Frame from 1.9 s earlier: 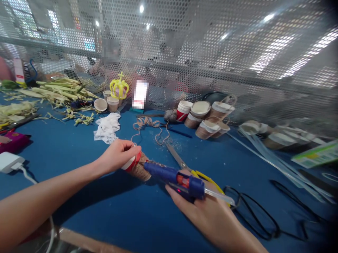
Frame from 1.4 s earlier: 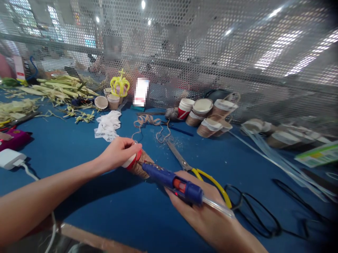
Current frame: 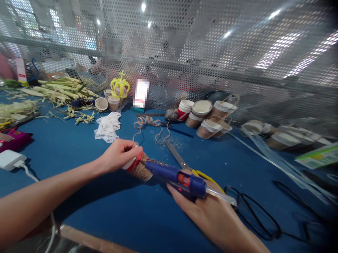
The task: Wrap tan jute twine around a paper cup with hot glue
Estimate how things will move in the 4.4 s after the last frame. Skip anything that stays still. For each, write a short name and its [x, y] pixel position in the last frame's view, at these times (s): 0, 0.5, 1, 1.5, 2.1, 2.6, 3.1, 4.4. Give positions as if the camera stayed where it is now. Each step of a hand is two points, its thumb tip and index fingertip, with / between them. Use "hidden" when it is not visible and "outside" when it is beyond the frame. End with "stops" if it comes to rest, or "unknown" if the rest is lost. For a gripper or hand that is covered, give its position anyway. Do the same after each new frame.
blue hot glue gun: [180, 180] [180, 181] [183, 179] [176, 188] [182, 175] [183, 167] [184, 169] [176, 185]
right hand: [173, 180]/[174, 192] [172, 183]/[173, 193] [174, 181]/[175, 189] [169, 189]/[170, 197] [175, 177]/[171, 186] [171, 174]/[171, 181] [171, 176]/[177, 187] [171, 187]/[172, 194]

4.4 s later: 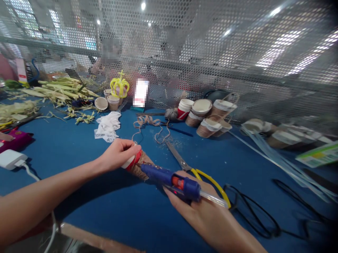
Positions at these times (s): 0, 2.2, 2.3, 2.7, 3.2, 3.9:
blue hot glue gun: [174, 183] hidden [205, 150] stops
tan jute twine: [147, 122] [147, 122] [147, 122] [147, 124] [147, 130] [147, 129]
left hand: [141, 147]/[133, 158] [145, 154]/[135, 164] [145, 155]/[134, 165] [145, 156]/[132, 164] [143, 149]/[140, 159] [144, 151]/[140, 162]
right hand: [170, 185]/[171, 193] [183, 140]/[185, 145] [164, 137]/[163, 147] [144, 137]/[144, 142] [157, 138]/[157, 143] [156, 141]/[156, 147]

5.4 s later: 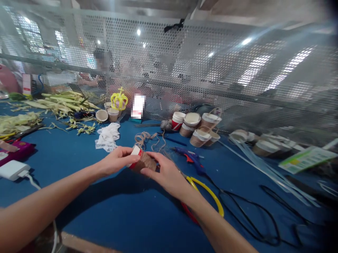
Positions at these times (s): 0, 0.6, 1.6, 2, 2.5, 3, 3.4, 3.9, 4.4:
twine-wrapped red paper cup: [143, 162] [141, 168] [143, 183] [143, 182] [142, 178] [142, 173] [139, 171] [137, 172] [135, 175]
blue hot glue gun: [191, 157] [191, 157] [191, 157] [191, 157] [191, 157] [191, 157] [190, 154] [189, 151] [176, 178]
tan jute twine: [146, 139] [146, 139] [144, 130] stops
left hand: [140, 159]/[143, 162] [140, 163]/[142, 166] [144, 169]/[143, 179] [144, 167]/[143, 176] [142, 163]/[142, 173] [143, 155]/[139, 170] [143, 156]/[140, 166] [140, 156]/[138, 168] [140, 158]/[136, 168]
right hand: [140, 171]/[141, 155] [156, 148]/[155, 143] [148, 129]/[147, 126] [151, 135]/[151, 133] [147, 120]/[147, 119] [141, 186]/[141, 160] [179, 152]/[179, 157] [191, 159]/[190, 156] [164, 186]/[166, 194]

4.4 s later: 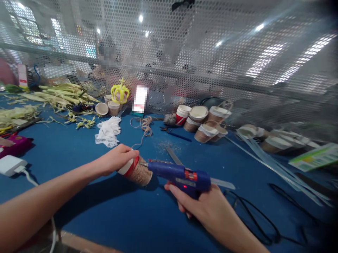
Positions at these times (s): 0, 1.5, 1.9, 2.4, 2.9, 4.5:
blue hot glue gun: [184, 177] [176, 191] [177, 191] [181, 186] [179, 191] [181, 187]
left hand: [143, 154]/[138, 164] [144, 154]/[142, 168] [145, 156]/[145, 169] [144, 157]/[142, 170] stops
right hand: [169, 184]/[171, 192] [170, 192]/[170, 202] [171, 192]/[171, 203] [173, 187]/[174, 197] [170, 193]/[173, 201] [174, 187]/[170, 196]

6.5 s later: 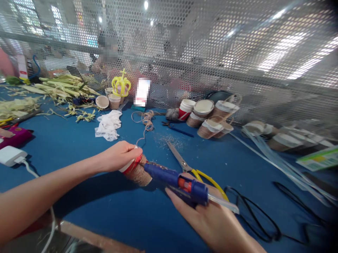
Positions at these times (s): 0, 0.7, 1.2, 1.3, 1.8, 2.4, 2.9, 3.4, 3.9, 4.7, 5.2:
twine-wrapped red paper cup: [137, 171] [139, 171] [137, 170] [136, 170] [138, 171] [138, 170] [142, 170] [140, 171] [140, 171] [141, 171] [144, 172]
blue hot glue gun: [181, 184] [184, 179] [182, 181] [178, 186] [183, 179] [193, 155] [190, 138] [195, 143] stops
left hand: [143, 151]/[143, 165] [144, 152]/[138, 167] [144, 152]/[141, 166] [144, 152]/[143, 166] [144, 151]/[138, 165] [145, 150]/[141, 164] [145, 184]/[144, 174] [135, 193]/[139, 179] [136, 193]/[144, 184] [138, 192]/[142, 180] [139, 191]/[142, 182]
right hand: [170, 186]/[174, 196] [176, 180]/[170, 187] [174, 183]/[169, 191] [169, 187]/[170, 196] [174, 181]/[172, 188] [177, 164]/[185, 174] [185, 142]/[185, 141] [175, 132]/[180, 133] [161, 117]/[162, 123] [158, 111]/[161, 116] [146, 146]/[143, 150]

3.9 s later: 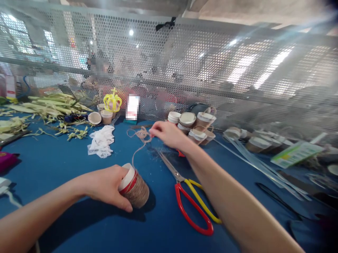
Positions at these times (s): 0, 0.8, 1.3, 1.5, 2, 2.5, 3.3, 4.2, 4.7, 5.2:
twine-wrapped red paper cup: [134, 187] [135, 187] [138, 188] [138, 187] [137, 188] [138, 191] [139, 192] [137, 171] [137, 170] [138, 169]
tan jute twine: [143, 134] [141, 135] [141, 139] stops
left hand: [131, 213]/[139, 201] [133, 211]/[136, 197] [134, 210]/[137, 199] [132, 207]/[141, 196] [130, 205]/[140, 195] [131, 207]/[139, 198] [131, 207]/[138, 199] [132, 178]/[141, 167] stops
right hand: [151, 131]/[152, 136] [147, 126]/[150, 130] [138, 161]/[136, 165] [146, 160]/[145, 166] [148, 160]/[146, 168] [147, 160]/[147, 169] [144, 164]/[145, 174] [143, 165]/[140, 162] [142, 165]/[140, 161] [141, 170]/[143, 157]

